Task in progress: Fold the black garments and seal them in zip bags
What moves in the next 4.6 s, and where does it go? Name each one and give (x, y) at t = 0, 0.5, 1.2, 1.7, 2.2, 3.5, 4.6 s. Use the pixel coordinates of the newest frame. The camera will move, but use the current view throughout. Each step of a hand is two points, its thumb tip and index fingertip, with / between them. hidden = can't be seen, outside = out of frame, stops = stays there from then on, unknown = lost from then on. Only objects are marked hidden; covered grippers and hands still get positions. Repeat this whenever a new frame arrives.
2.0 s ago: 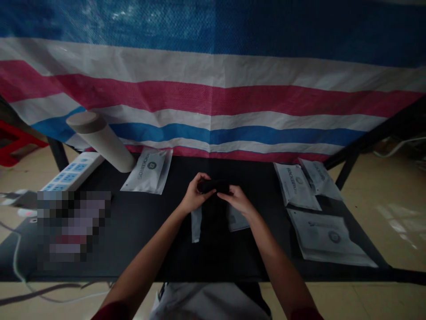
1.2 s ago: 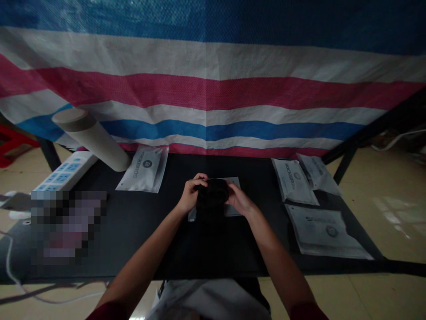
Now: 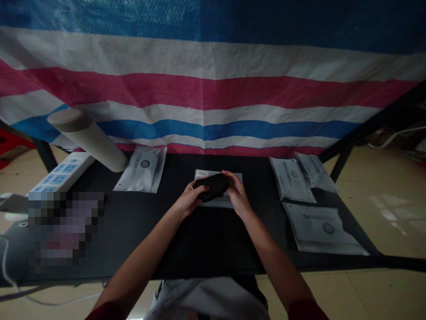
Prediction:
black garment: (212, 187) (226, 180) (219, 195) (225, 190) (226, 188) hidden hidden
frosted zip bag with white label: (218, 194) (217, 192) (209, 172) (204, 175) (210, 182) (207, 175) (199, 186)
left hand: (209, 187)/(208, 179) (214, 208)/(212, 186) (204, 184)/(206, 185) (218, 193)/(218, 195) (221, 197)/(220, 200) (218, 199)/(218, 201) (198, 215)/(204, 209)
right hand: (224, 186)/(221, 178) (232, 176)/(231, 171) (217, 196)/(215, 187) (224, 181)/(224, 179) (223, 184)/(222, 182) (217, 191)/(220, 200) (225, 183)/(226, 185)

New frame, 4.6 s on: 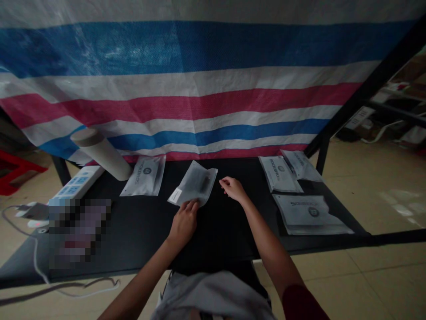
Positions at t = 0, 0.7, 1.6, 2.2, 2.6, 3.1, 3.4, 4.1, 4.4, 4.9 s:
frosted zip bag with white label: (195, 185) (168, 175) (167, 167) stops
frosted zip bag with logo: (309, 215) (298, 220) (205, 208) (205, 201) (208, 192) (210, 188) (209, 186) (209, 187) (206, 186) (208, 189)
black garment: hidden hidden hidden hidden hidden hidden hidden (250, 177) (224, 183) (215, 184)
left hand: (196, 211)/(201, 206) (188, 196)/(181, 184) (206, 177)/(204, 171) (214, 175)/(216, 177) (219, 168)/(220, 170) (216, 186)/(210, 174) (211, 185)/(206, 173) (219, 192)/(214, 178) (203, 180)/(202, 171) (193, 175)/(187, 170)
right hand: (218, 181)/(220, 184) (301, 223)/(307, 210) (221, 173)/(221, 175) (219, 191)/(221, 201) (226, 217)/(226, 229) (225, 182)/(222, 177) (218, 185)/(220, 182) (241, 172)/(243, 171) (228, 175)/(229, 176) (240, 168)/(241, 169)

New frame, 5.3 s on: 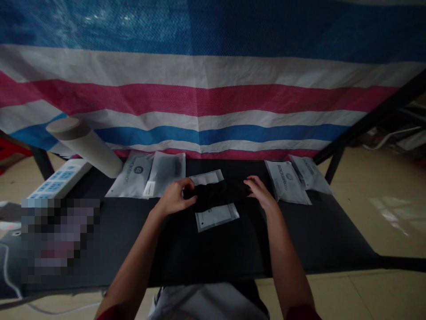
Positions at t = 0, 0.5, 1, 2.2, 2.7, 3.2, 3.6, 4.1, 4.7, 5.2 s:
black garment: (219, 193) (218, 192) (219, 180) (208, 194) (215, 195) stops
left hand: (196, 196)/(194, 191) (190, 179)/(181, 174) (199, 189)/(200, 186) (165, 176)/(155, 166) (214, 208)/(206, 178) unknown
right hand: (245, 181)/(247, 179) (247, 177)/(245, 177) (243, 184)/(243, 174) (231, 189)/(233, 181) (234, 188)/(237, 181) (234, 189)/(236, 182) (234, 190)/(236, 182) (234, 192)/(236, 182) stops

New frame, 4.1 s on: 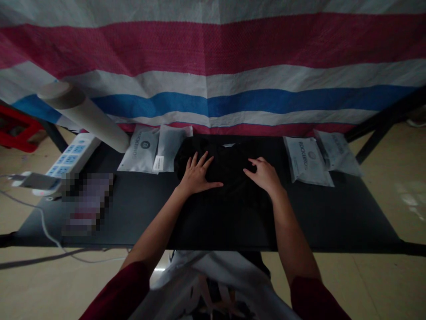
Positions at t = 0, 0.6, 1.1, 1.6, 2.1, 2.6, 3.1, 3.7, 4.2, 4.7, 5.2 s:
black garment: (225, 174) (225, 175) (225, 174) (220, 171) (231, 175) (230, 174) (230, 174) (225, 172) (226, 170) (227, 171) (231, 180)
right hand: (245, 169)/(248, 160) (245, 171)/(247, 161) (245, 172)/(246, 161) (253, 167)/(260, 159) (250, 170)/(256, 161) (256, 186)/(257, 173) (263, 206)/(256, 198) (255, 170)/(255, 166) (249, 168)/(250, 156) (255, 174)/(253, 162) (260, 186)/(254, 177)

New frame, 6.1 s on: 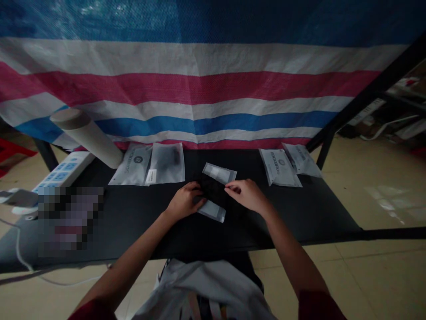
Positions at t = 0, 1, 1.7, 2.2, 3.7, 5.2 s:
frosted zip bag with logo: (216, 193) (216, 193) (216, 193) (216, 193) (209, 179) (200, 164)
black garment: (215, 191) (212, 185) (204, 188) (211, 179) (237, 164) (220, 179)
left hand: (206, 199)/(206, 197) (211, 179)/(208, 170) (201, 177)/(201, 178) (204, 171)/(210, 174) (200, 199)/(202, 194) (213, 184)/(215, 184)
right hand: (225, 190)/(223, 188) (215, 171)/(218, 166) (217, 169)/(209, 172) (218, 169)/(220, 164) (244, 157)/(235, 156) (220, 166)/(219, 169)

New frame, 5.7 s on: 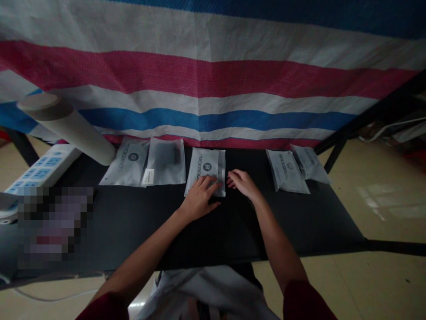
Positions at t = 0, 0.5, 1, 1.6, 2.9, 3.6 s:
frosted zip bag with logo: (206, 172) (202, 172) (205, 174) (207, 181) (149, 150) (132, 157)
left hand: (220, 200)/(222, 186) (217, 190)/(219, 190) (223, 196)/(222, 193) (226, 202)/(228, 203) (167, 240)/(169, 237) (168, 235)/(174, 236)
right hand: (225, 174)/(225, 177) (218, 184)/(226, 179) (220, 186)/(226, 183) (221, 182)/(228, 178) (178, 141)/(179, 139) (223, 152)/(222, 149)

